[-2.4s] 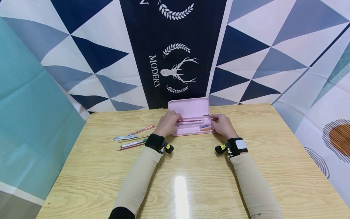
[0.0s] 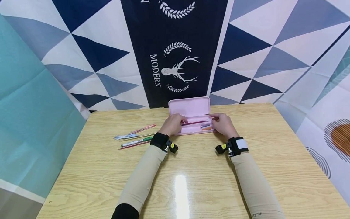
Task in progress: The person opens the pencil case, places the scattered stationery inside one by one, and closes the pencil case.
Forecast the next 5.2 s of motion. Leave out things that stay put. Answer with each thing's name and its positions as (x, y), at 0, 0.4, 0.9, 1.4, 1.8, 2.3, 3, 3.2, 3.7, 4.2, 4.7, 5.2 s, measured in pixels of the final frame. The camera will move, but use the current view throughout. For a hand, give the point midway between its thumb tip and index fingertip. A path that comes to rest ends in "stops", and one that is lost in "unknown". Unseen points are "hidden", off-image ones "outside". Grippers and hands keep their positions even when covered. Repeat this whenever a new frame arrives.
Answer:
left hand: (190, 123) (190, 123) (189, 124) (189, 124) (189, 123) (190, 122) (189, 120) (189, 120) (183, 121) (177, 121) (172, 121) (165, 122)

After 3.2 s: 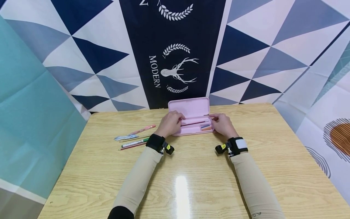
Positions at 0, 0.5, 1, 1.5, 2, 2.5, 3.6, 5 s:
left hand: (188, 120) (182, 122) (177, 122) (171, 122) (165, 122) (158, 122) (151, 125) (148, 130)

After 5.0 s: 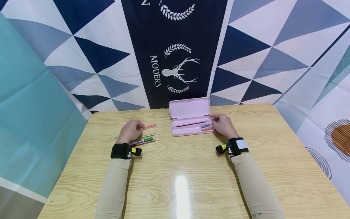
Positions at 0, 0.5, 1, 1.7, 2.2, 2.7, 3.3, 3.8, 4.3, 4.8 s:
pink pen: (144, 129) (144, 129) (143, 129) (143, 128) (143, 126) (143, 124) (143, 122) stops
left hand: (149, 130) (149, 130) (149, 130) (149, 130) (148, 128) (149, 125) (149, 123) stops

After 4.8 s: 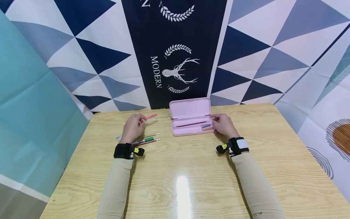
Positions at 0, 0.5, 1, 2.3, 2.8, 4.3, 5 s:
pink pen: (144, 120) (146, 120) (149, 119) (158, 119) (162, 120) (174, 121) (180, 120)
left hand: (151, 122) (152, 121) (154, 121) (164, 121) (167, 120) (180, 121) (185, 120)

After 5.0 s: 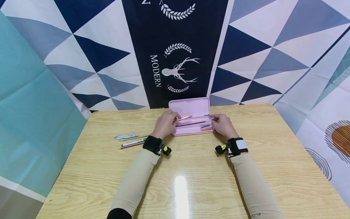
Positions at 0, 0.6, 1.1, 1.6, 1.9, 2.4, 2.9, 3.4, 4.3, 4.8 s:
pink pen: (179, 120) (183, 119) (185, 120) (186, 119) (187, 119) (189, 120) stops
left hand: (184, 120) (189, 120) (190, 121) (192, 120) (193, 120) stops

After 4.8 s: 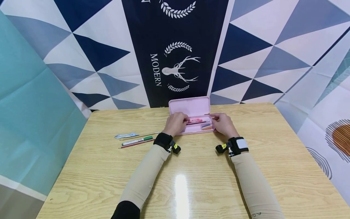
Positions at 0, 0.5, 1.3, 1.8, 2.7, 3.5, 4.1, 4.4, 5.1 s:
left hand: (194, 122) (194, 121) (193, 116) (191, 116) (183, 118) (176, 121) (172, 123) (169, 124) (164, 126)

